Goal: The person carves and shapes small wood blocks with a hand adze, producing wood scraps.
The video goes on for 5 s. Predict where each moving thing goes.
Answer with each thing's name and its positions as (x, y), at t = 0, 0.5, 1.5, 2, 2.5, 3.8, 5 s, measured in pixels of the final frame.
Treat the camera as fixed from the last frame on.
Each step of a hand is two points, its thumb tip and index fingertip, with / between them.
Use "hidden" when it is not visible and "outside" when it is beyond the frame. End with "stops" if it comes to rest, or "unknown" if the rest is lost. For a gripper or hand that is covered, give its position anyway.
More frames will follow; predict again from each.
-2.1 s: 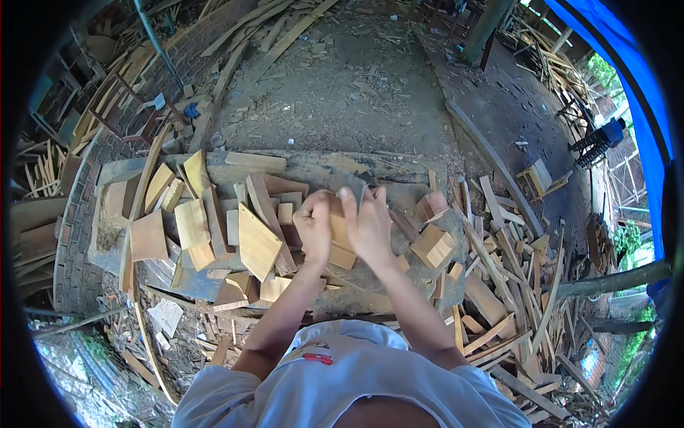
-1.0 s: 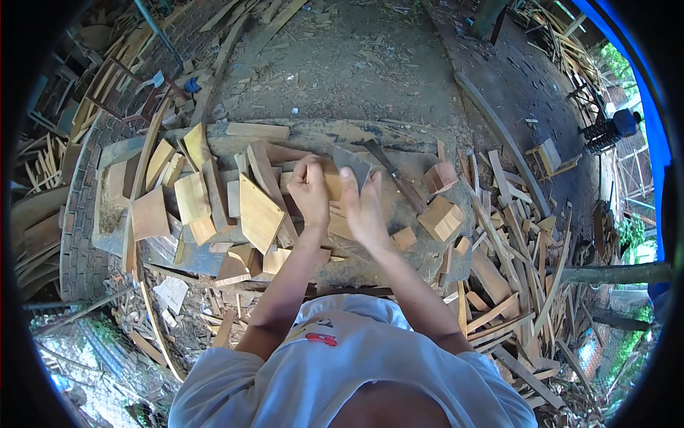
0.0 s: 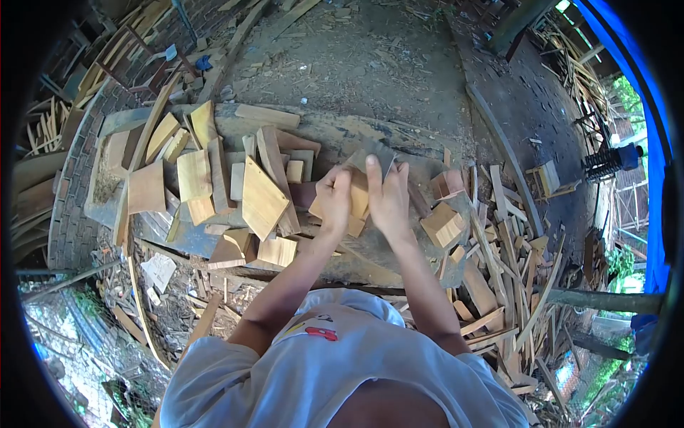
small wooden block: (357, 194) (347, 184) (351, 167) (349, 171) (362, 180) (345, 169) (368, 184)
dark gray sandpaper sheet: (376, 159) (370, 167) (403, 162) (373, 176) (391, 157) (365, 172) (398, 140)
left hand: (345, 170)/(355, 170) (335, 165)/(349, 168) (329, 149)/(342, 152) (337, 154)/(348, 157) (346, 159)/(357, 163) (342, 153)/(352, 157) (350, 152)/(361, 163)
right hand: (369, 168)/(374, 162) (359, 173)/(364, 156) (408, 166)/(395, 165) (362, 185)/(372, 167) (380, 167)/(386, 150) (356, 181)/(363, 157) (396, 144)/(389, 142)

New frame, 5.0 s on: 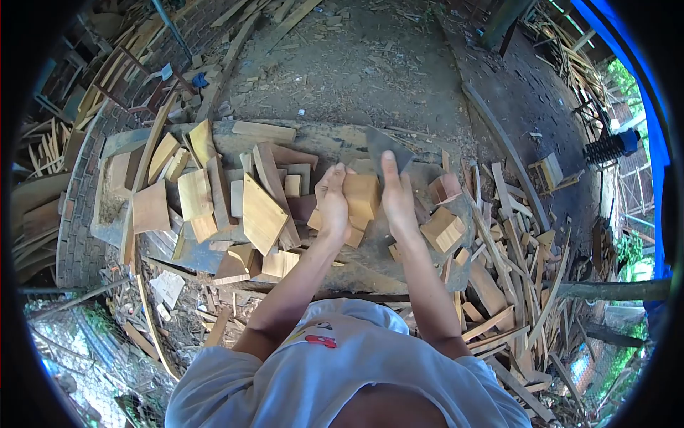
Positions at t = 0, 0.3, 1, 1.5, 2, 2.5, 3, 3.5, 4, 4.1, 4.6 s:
small wooden block: (360, 196) (353, 184) (349, 191) (346, 188) (356, 202) (348, 196) (344, 190) (360, 203) (358, 200) (358, 196) (359, 211)
dark gray sandpaper sheet: (387, 150) (389, 175) (378, 184) (365, 185) (378, 169) (362, 180) (360, 184) (376, 165) (400, 173) (393, 176) (385, 170)
left hand: (340, 166)/(352, 176) (334, 173)/(348, 165) (333, 166)/(346, 170) (334, 171)/(350, 171) (344, 183)/(360, 180) (336, 181)/(354, 181) (336, 171)/(353, 173) (349, 178)/(362, 186) (339, 180)/(363, 182) (341, 175)/(366, 178) (348, 185)/(364, 186)
right hand: (384, 154)/(379, 152) (387, 183)/(390, 175) (377, 196)/(370, 185) (358, 194)/(366, 169) (363, 192)/(368, 171) (354, 192)/(364, 164) (350, 195)/(358, 175) (367, 169)/(376, 161) (405, 174)/(394, 179) (384, 181)/(388, 175) (385, 176)/(377, 181)

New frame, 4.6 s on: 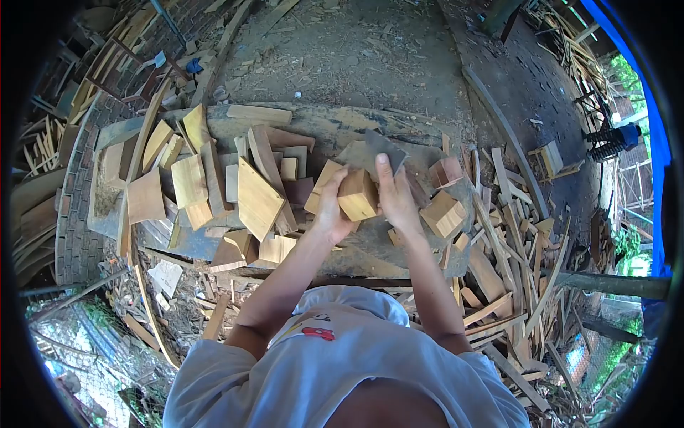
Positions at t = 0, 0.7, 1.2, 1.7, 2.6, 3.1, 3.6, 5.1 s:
small wooden block: (358, 195) (357, 185) (338, 183) (341, 185) (336, 182) (340, 187) (354, 192) (343, 190)
dark gray sandpaper sheet: (385, 152) (374, 159) (358, 175) (361, 173) (353, 178) (357, 176) (377, 159) (359, 161)
left hand: (346, 168)/(363, 168) (344, 160)/(357, 161) (326, 158)/(348, 159) (331, 159)/(355, 162) (330, 158)/(353, 159) (329, 157)/(350, 161) (336, 164)/(354, 164) (325, 163)/(343, 163)
right hand: (385, 158)/(376, 163) (366, 170)/(369, 158) (354, 185)/(353, 177) (350, 185)/(352, 175) (353, 183)/(355, 172) (353, 185)/(358, 175) (373, 165)/(370, 163) (348, 177)/(356, 169)

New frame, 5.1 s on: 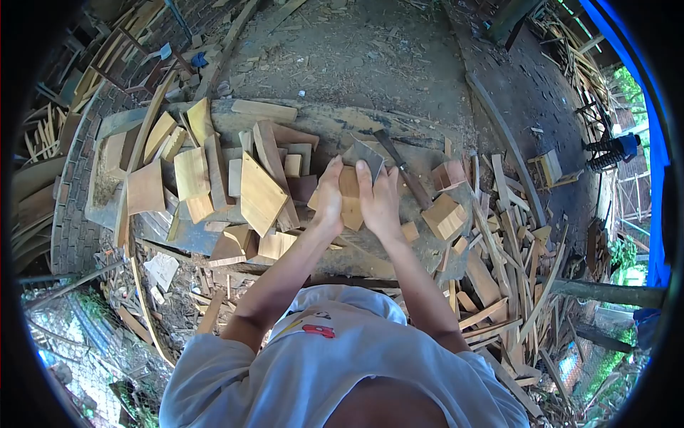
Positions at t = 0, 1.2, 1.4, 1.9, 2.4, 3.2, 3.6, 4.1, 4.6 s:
small wooden block: (349, 187) (342, 184) (350, 190) (338, 181) (340, 182) (347, 193) (342, 190) (344, 200) (350, 203)
dark gray sandpaper sheet: (368, 159) (361, 169) (370, 154) (355, 166) (360, 165) (365, 157) (359, 169) (357, 161) (388, 164)
left hand: (333, 160)/(350, 161) (333, 157)/(353, 159) (335, 161)/(354, 163) (335, 155)/(357, 154) (334, 154)/(355, 155) (335, 166)/(352, 167) (333, 163)/(352, 164) (334, 174)/(352, 172) (334, 173)/(361, 181)
right hand: (357, 174)/(363, 168) (354, 181)/(356, 172) (360, 167)/(360, 160) (350, 179)/(354, 164) (353, 174)/(355, 168) (357, 170)/(358, 166) (354, 179)/(357, 172) (351, 176)/(353, 170) (388, 161)/(377, 168)

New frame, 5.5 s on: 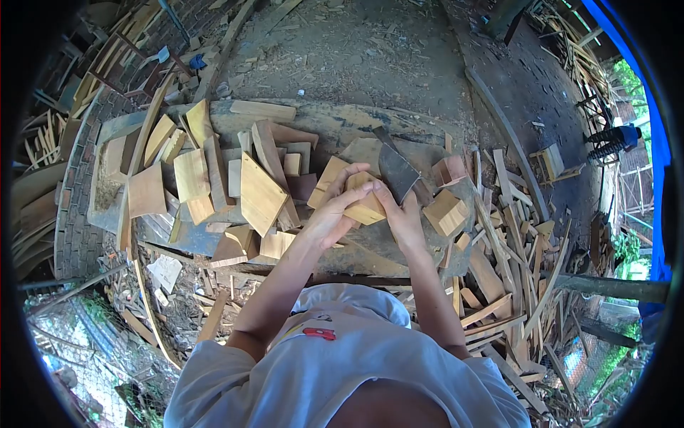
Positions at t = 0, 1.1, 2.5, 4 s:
small wooden block: (366, 199) (347, 197) (337, 186) (344, 186)
dark gray sandpaper sheet: (397, 172) (360, 174) (353, 175) (358, 161)
left hand: (361, 177)/(371, 170) (337, 176)/(349, 176) (324, 170)/(334, 170) (333, 169)/(344, 170)
right hand: (379, 183)/(377, 175) (356, 182)/(358, 172) (345, 185)/(352, 179) (351, 169)/(356, 160)

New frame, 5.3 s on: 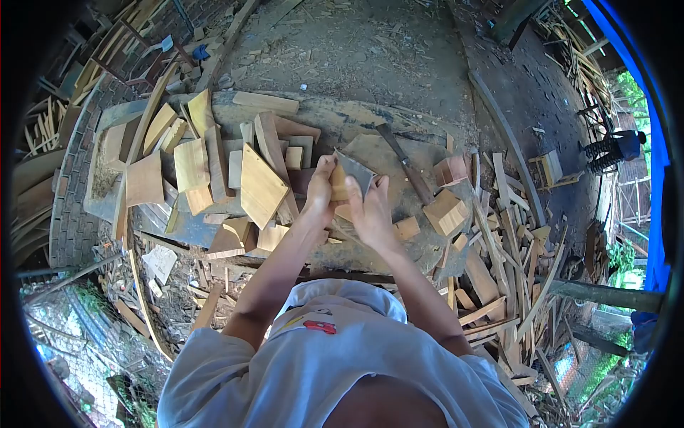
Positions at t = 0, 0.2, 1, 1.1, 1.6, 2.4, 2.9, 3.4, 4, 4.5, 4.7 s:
small wooden block: (339, 183) (356, 188) (354, 191) (359, 189) (359, 188) (351, 180) (354, 184) (332, 165) (333, 165) (355, 180) (352, 174)
dark gray sandpaper sheet: (356, 173) (380, 149) (375, 152) (387, 149) (386, 153) (366, 162) (370, 156) (346, 175) (346, 173) (374, 136) (392, 139)
left hand: (330, 161)/(342, 162) (343, 170)/(356, 168) (341, 171)/(356, 172) (345, 171)/(361, 169) (346, 164)/(369, 171) (341, 157)/(358, 161) (339, 161)/(355, 163) (323, 148)/(339, 149) (326, 149)/(342, 150) (343, 159)/(363, 164) (332, 157)/(356, 153)
right hand: (350, 176)/(357, 169) (378, 149)/(379, 156) (365, 155)/(372, 152) (390, 148)/(383, 152) (389, 157)/(380, 155) (359, 171)/(364, 165) (359, 171)/(365, 159) (338, 182)/(344, 161) (342, 178)/(348, 155) (369, 136)/(361, 150) (400, 135)/(382, 147)

